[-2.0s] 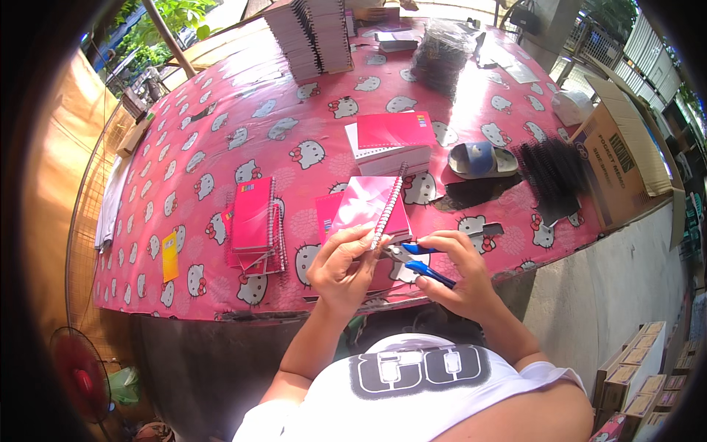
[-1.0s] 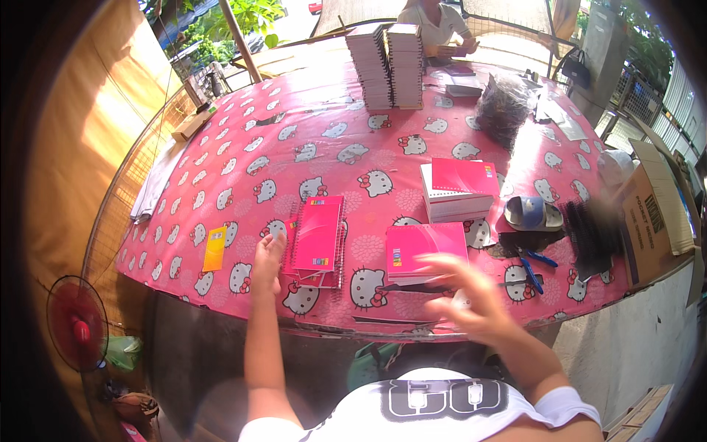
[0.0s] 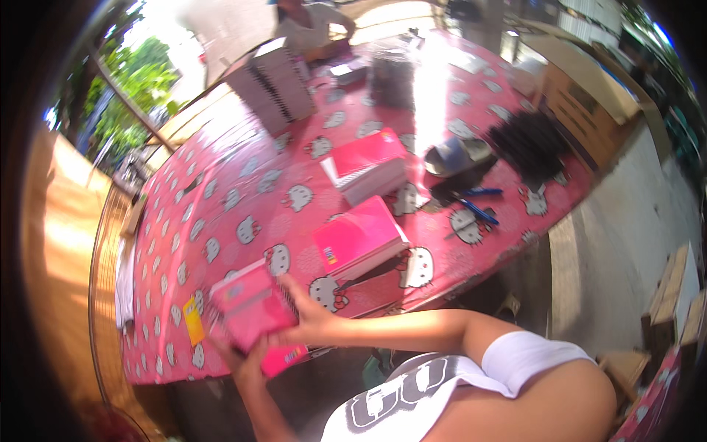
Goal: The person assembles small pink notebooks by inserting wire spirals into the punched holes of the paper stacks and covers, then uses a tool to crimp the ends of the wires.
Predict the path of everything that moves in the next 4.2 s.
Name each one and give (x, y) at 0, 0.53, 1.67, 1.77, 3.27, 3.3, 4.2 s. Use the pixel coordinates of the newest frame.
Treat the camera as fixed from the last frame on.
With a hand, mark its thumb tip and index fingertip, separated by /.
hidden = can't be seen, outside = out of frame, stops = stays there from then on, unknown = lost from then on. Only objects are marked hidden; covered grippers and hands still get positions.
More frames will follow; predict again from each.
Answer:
stack of pink spiral notebooks: (254, 309) (505, 256) (484, 261) (486, 257) (487, 245) stops
left hand: (265, 332)/(224, 309) (469, 293)/(485, 234) (468, 297)/(480, 220) (469, 295)/(477, 218) (467, 285)/(479, 209) (468, 285)/(480, 209) (465, 285)/(479, 217)
right hand: (276, 336)/(287, 267) (473, 308)/(537, 242) (456, 293)/(517, 247) (455, 290)/(519, 248) (520, 325)/(522, 236) (509, 323)/(509, 239) (495, 307)/(499, 228)

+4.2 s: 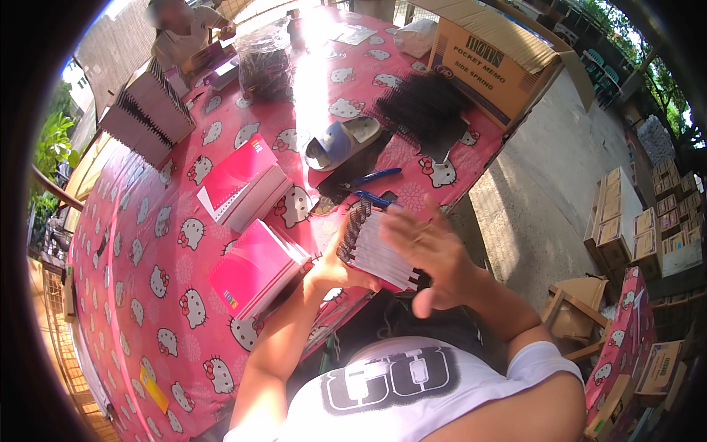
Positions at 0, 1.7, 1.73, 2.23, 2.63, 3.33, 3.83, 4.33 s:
stack of pink spiral notebooks: (378, 250) (169, 362) (170, 360) (181, 357) (174, 355) stops
small pink notebook: (253, 266) (253, 266) (253, 266) (253, 266) (253, 266) (251, 261) (236, 259) (237, 267)
black wire spiral: hidden hidden hidden hidden hidden (297, 191) (285, 216) (274, 236)
left hand: (375, 290)/(373, 209) (162, 340)/(167, 331) (163, 341)/(169, 334) (170, 345)/(174, 339) (181, 325)/(151, 317) (245, 242)/(239, 232) (250, 255)/(238, 248) (258, 262)/(244, 256)
right hand: (409, 320)/(393, 227) (267, 227)/(247, 180) (283, 178)/(272, 146) (407, 107)/(415, 100) (414, 91)/(419, 86) (304, 195)/(292, 183) (280, 225)/(268, 215) (274, 249)/(264, 229)

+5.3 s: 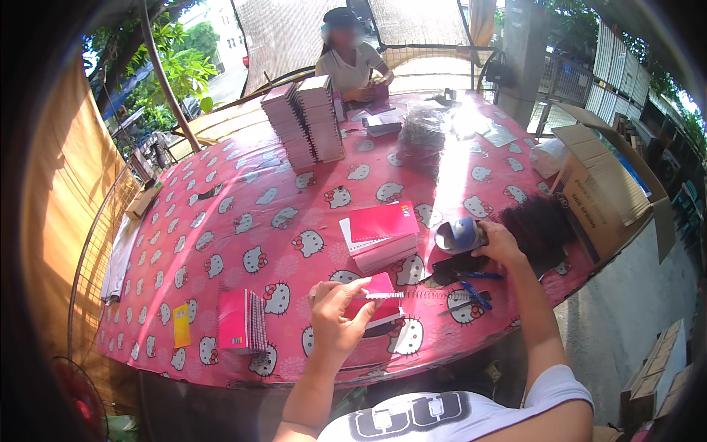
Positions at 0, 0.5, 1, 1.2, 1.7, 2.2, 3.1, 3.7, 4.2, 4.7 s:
blue-handled pliers: (473, 286) (473, 286) (473, 286) (473, 286) (473, 286) (459, 286) (443, 298) (464, 299) stops
blue and white slide sandal: (462, 234) (437, 247) (455, 248) (442, 250) (467, 187) (452, 233) stops
small pink notebook: (362, 298) (366, 296) (369, 294) (367, 302) (370, 295) (362, 305) (209, 317) (233, 319) stops
small pink notebook: (384, 309) (384, 309) (384, 309) (384, 309) (384, 309) (384, 309) (384, 309) (384, 309) (367, 303) (360, 291)
black wire spiral: (425, 295) (421, 295) (396, 291) (389, 295) (379, 280) (382, 307) (214, 308) hidden hidden hidden
left hand: (376, 303)/(367, 284) (379, 303)/(374, 287) (371, 291)/(357, 274) (346, 294)/(338, 276) (342, 291)/(335, 280) (381, 337)/(374, 325) (186, 287)/(190, 282) (239, 285)/(240, 287) (364, 281)/(364, 276) (371, 290)/(371, 279)
right hand: (475, 244)/(480, 224) (440, 265)/(435, 241) (427, 278)/(417, 252) (423, 279)/(406, 254) (459, 223)/(470, 210) (466, 297)/(472, 279) (456, 302)/(461, 285) (510, 223)/(518, 219) (510, 222)/(512, 218) (411, 288)/(411, 276)

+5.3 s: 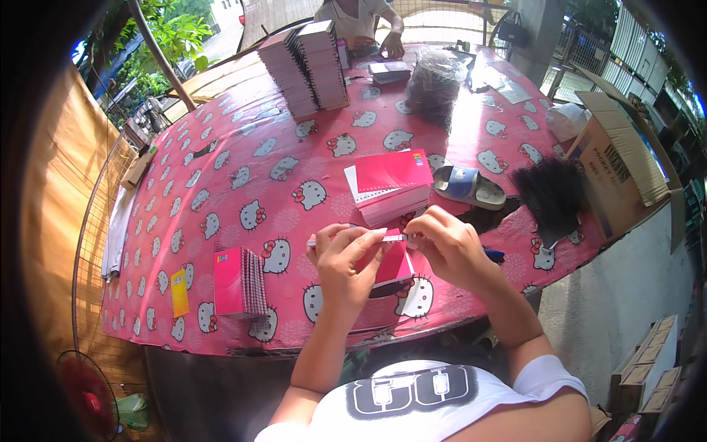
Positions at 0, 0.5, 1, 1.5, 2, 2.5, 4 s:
blue-handled pliers: (494, 256) (494, 256) (494, 256) (494, 256) (494, 256) (494, 256) (466, 248)
blue and white slide sandal: (468, 187) (468, 187) (468, 187) (509, 177) (474, 212) (401, 215) (470, 195)
small pink notebook: (365, 243) (373, 244) (381, 251) (379, 253) (383, 254) (380, 260) (226, 264)
black wire spiral: (416, 238) (418, 239) (417, 253) (437, 255) (409, 250) (397, 251) (202, 257)
left hand: (386, 249)/(380, 234) (391, 250)/(386, 237) (389, 256)/(386, 244) (389, 260)/(382, 247) (376, 252)/(366, 225) (337, 245)/(336, 229) (204, 293)/(207, 306)
right hand: (409, 243)/(411, 232) (406, 244)/(417, 236) (423, 227)/(425, 214) (479, 199)/(484, 165) (444, 232)/(439, 195) (427, 221)/(422, 187) (465, 260)/(468, 241)

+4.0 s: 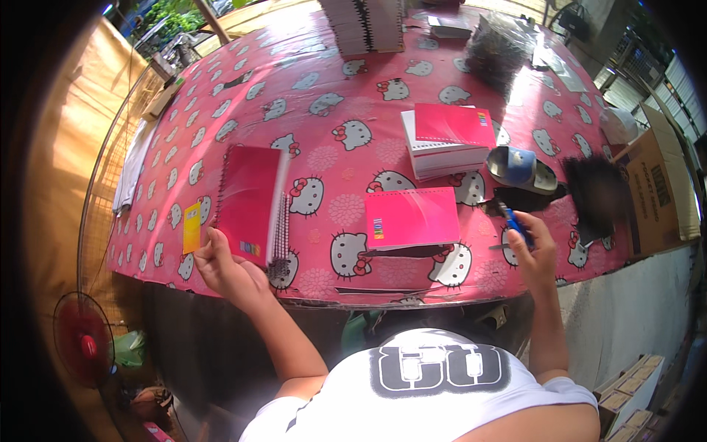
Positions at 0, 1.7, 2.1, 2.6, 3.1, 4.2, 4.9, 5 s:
blue and white slide sandal: (521, 171) (521, 171) (521, 171) (521, 171) (521, 171) (504, 174) (459, 163) (498, 184)
small pink notebook: (249, 203) (245, 220) stops
small pink notebook: (411, 217) (422, 213) (436, 209) (454, 200) (437, 206) (435, 215) (429, 219) (425, 220)
black wire spiral: hidden (494, 200) (495, 204) (494, 202) (478, 213) (478, 229) (446, 217) (444, 217)
left hand: (218, 235)/(220, 249) (409, 187)/(410, 179) (401, 184)/(403, 180) (431, 204)/(429, 195) (430, 215)/(427, 200) (438, 226)/(437, 204) (390, 201)/(383, 176) (380, 197)/(377, 175)
right hand: (507, 236)/(514, 217) (505, 200)/(502, 189) (498, 207)/(499, 197) (482, 204)/(485, 192) (463, 216)/(473, 205) (500, 200)/(498, 166) (482, 188)/(479, 159) (482, 194)/(479, 161)

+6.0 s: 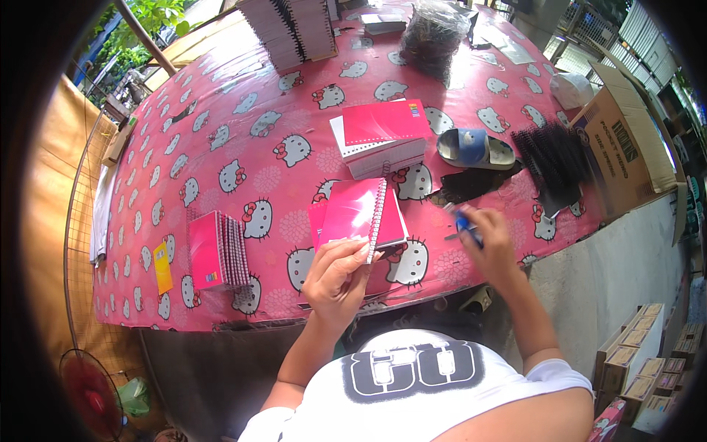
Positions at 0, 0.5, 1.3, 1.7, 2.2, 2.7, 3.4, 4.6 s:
blue-handled pliers: (465, 224) (400, 290) (474, 224) stops
small pink notebook: (353, 215) (361, 221) (209, 247) (203, 250) stops
small pink notebook: (390, 223) (390, 223) (390, 223) (390, 223) (361, 220) (372, 211) (376, 225) (373, 217)
black wire spiral: hidden hidden hidden hidden hidden (471, 167) hidden (420, 212)
left hand: (373, 256)/(369, 250) (363, 260)/(364, 257) (209, 207)/(213, 197) (299, 199)/(309, 183) (361, 195)/(359, 191) (347, 195)/(346, 186) (367, 225)/(365, 203) (373, 224)/(365, 208)
right hand: (457, 247)/(465, 215) (414, 283)/(395, 284) (527, 141)/(537, 137) (533, 148)/(540, 148) (528, 142)/(532, 137) (470, 172)/(472, 158) (393, 274)/(404, 192) (406, 223)/(405, 202)

